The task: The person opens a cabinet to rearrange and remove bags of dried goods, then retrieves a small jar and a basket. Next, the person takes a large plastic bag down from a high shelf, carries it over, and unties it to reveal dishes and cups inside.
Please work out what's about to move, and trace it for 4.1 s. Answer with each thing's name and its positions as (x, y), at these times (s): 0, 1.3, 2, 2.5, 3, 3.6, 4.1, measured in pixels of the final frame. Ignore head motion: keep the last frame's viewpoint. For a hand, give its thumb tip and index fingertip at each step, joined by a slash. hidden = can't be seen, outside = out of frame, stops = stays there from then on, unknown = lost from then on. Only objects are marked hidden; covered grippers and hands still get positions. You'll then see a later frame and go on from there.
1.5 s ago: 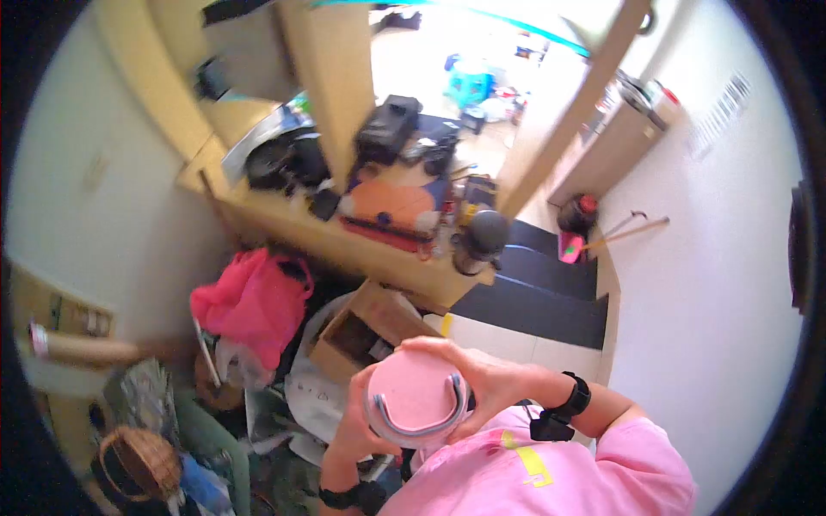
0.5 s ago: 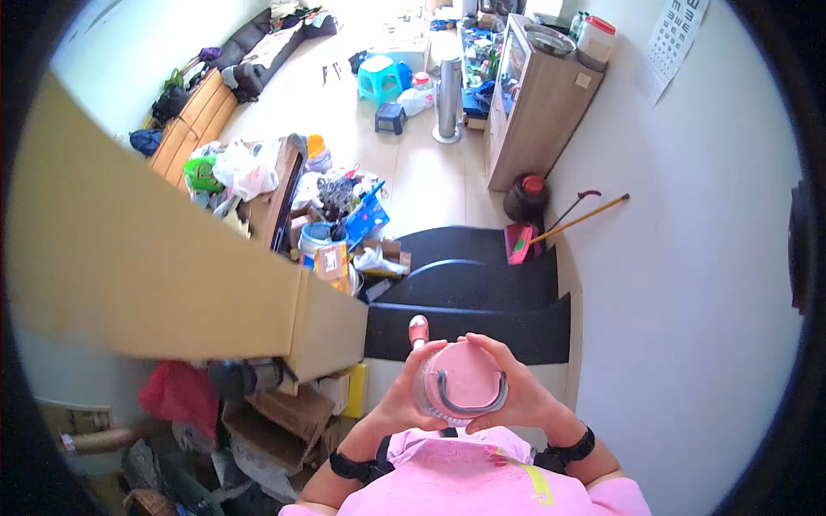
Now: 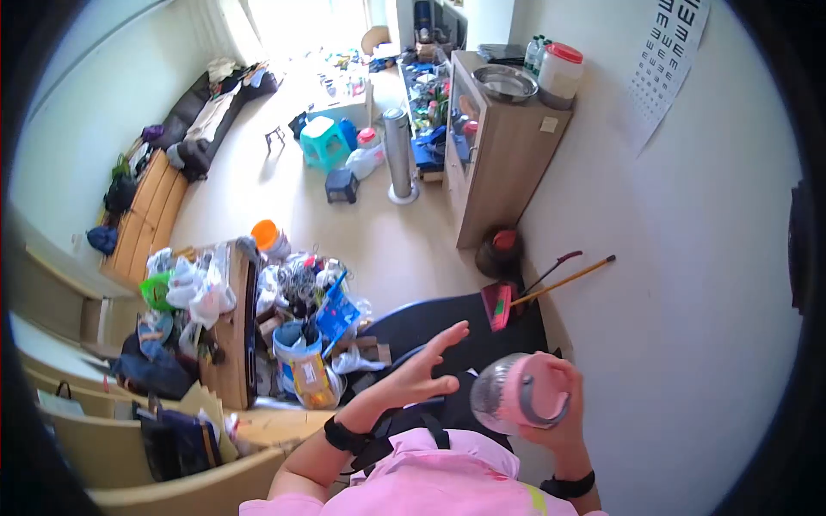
clear jar with pink lid: (520, 393) (473, 180) (438, 150) (457, 137) (472, 130) stops
wood-framed glass cabinet door: (462, 126) (466, 115) (411, 104) (414, 97) (425, 86) stops
left hand: (459, 386)/(462, 320) (476, 156)/(475, 150) (387, 141)/(389, 143) (350, 142)/(357, 150) (377, 145)/(384, 151) (407, 155)/(409, 162) (469, 85)/(462, 77)
right hand: (509, 428)/(548, 359) (473, 184)/(496, 184) (431, 158)/(450, 158) (453, 142)/(468, 141) (463, 134)/(475, 133) (452, 122)/(451, 124) (498, 115)/(504, 125)

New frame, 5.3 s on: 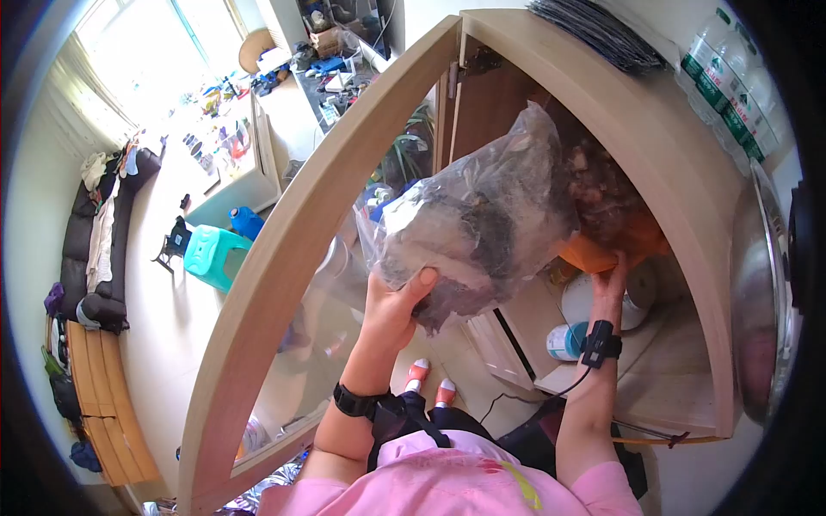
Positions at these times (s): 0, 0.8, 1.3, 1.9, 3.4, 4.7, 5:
orange fabric bag: (607, 245) (558, 234) (576, 241) stops
clear bag of dark dried goods: (471, 226) (604, 214) (630, 259) (601, 221) (612, 239) (617, 320) (617, 320)
small white jar with teal lid: (568, 342) (568, 342) (577, 339) (516, 372) hidden hidden (682, 294)
large white tub with silver lid: (607, 299) (607, 299) (607, 299) (607, 299) (607, 299) (548, 352) (520, 388)
left hand: (430, 268)/(422, 229) (620, 200)/(601, 151) (607, 262)/(638, 255) (610, 206)/(594, 172) (598, 265)/(619, 251) (549, 308)/(546, 298) (467, 363)/(469, 352)
right hand: (616, 246)/(611, 237) (622, 254)/(630, 256) (559, 346)/(596, 338) (514, 382)/(560, 351) (683, 285)/(700, 291) (548, 368)/(575, 376) (501, 421)/(557, 400)

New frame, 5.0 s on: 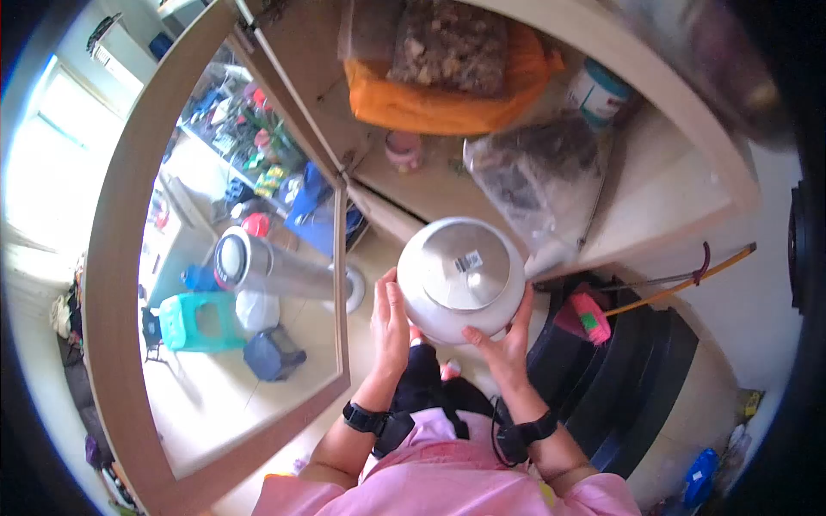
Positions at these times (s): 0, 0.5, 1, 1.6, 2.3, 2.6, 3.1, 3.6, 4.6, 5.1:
clear bag of dark dried goods: (542, 174) (542, 174) (542, 174) (542, 174) (531, 111) (508, 96) (473, 74) (435, 54) hidden hidden
large white tub with silver lid: (461, 280) (546, 344) (557, 307) (566, 251) (560, 236) (553, 225) (534, 139) (574, 159) hidden hidden
left hand: (390, 281)/(398, 271) (397, 411)/(449, 344) (481, 262)/(504, 260) (436, 151)/(478, 160) (501, 102)/(516, 124) (506, 78)/(506, 80) (380, 43)/(365, 34) (602, 182)/(538, 95) (646, 515)/(665, 511) unknown
right hand: (464, 328)/(525, 279) (510, 452)/(636, 379) (519, 402)/(621, 356) (524, 378)/(650, 336) (518, 360)/(654, 301) (515, 334)/(651, 290) (562, 162)/(660, 125) (620, 236)/(662, 196) (710, 456)/(720, 452) unknown

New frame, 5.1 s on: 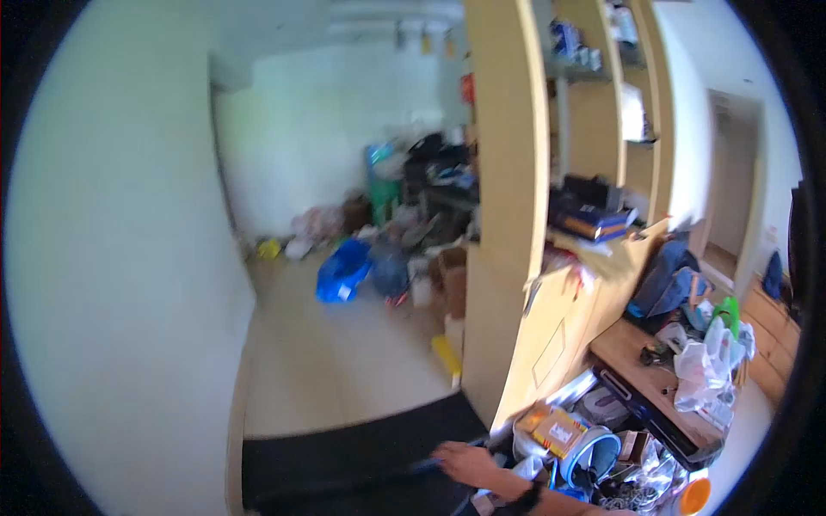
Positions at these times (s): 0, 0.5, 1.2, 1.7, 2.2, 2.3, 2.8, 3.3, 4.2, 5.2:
large knotted plastic bag of dishes: hidden outside outside outside outside outside outside outside outside (484, 102)

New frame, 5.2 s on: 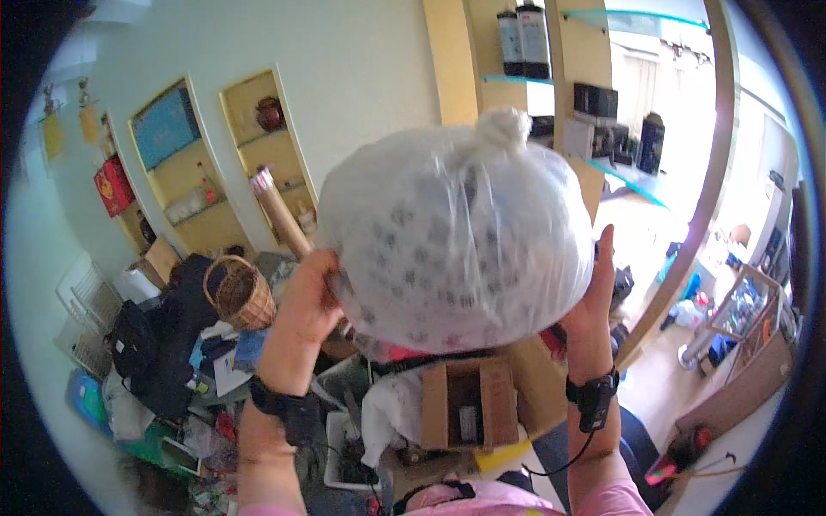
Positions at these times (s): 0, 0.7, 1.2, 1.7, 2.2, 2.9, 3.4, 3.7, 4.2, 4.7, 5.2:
large knotted plastic bag of dishes: (454, 239) (601, 473) (672, 486) (712, 426) (732, 407) (729, 353) (724, 338) (729, 340) (731, 356) (731, 368) (731, 372)
left hand: (336, 255)/(350, 237) (543, 492)/(549, 466) (649, 475)/(653, 463) (705, 395)/(703, 392) (725, 377)/(725, 370) (720, 327)/(718, 333) (716, 312)/(715, 320) (725, 313)/(723, 322) (733, 332)/(729, 343) (736, 347)/(733, 355) (736, 351)/(733, 359)
right hand: (603, 226)/(560, 209) (658, 488)/(646, 482) unknown

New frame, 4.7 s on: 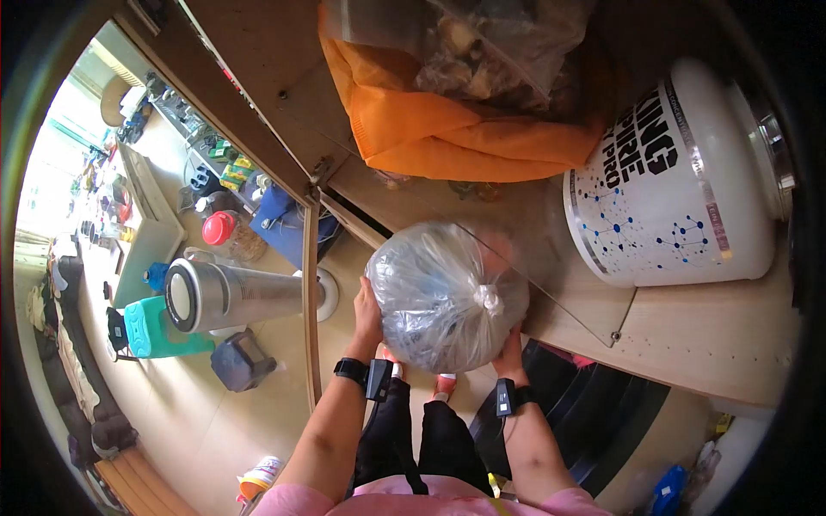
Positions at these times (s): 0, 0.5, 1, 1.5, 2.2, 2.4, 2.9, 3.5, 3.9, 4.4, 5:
large knotted plastic bag of dishes: (448, 297) (450, 279) (461, 273) (459, 272) (462, 273) (463, 272) (461, 279) (460, 279) (455, 281) stops
left hand: (363, 274)/(386, 275) (370, 259)/(391, 261) (387, 275)/(408, 271) (390, 286)/(418, 283) (429, 311)/(425, 304) (428, 318)/(423, 305) (427, 316)/(417, 310) (408, 309)/(425, 304) stops
right hand: (522, 312)/(498, 299) (519, 308)/(515, 310) (509, 277)/(515, 257) (505, 284)/(516, 267) (519, 297)/(525, 292) (532, 295)/(537, 292) (525, 281)/(534, 275) (531, 298)/(536, 284) (501, 292)/(507, 278) (519, 279)/(527, 267) (522, 291)/(522, 279)

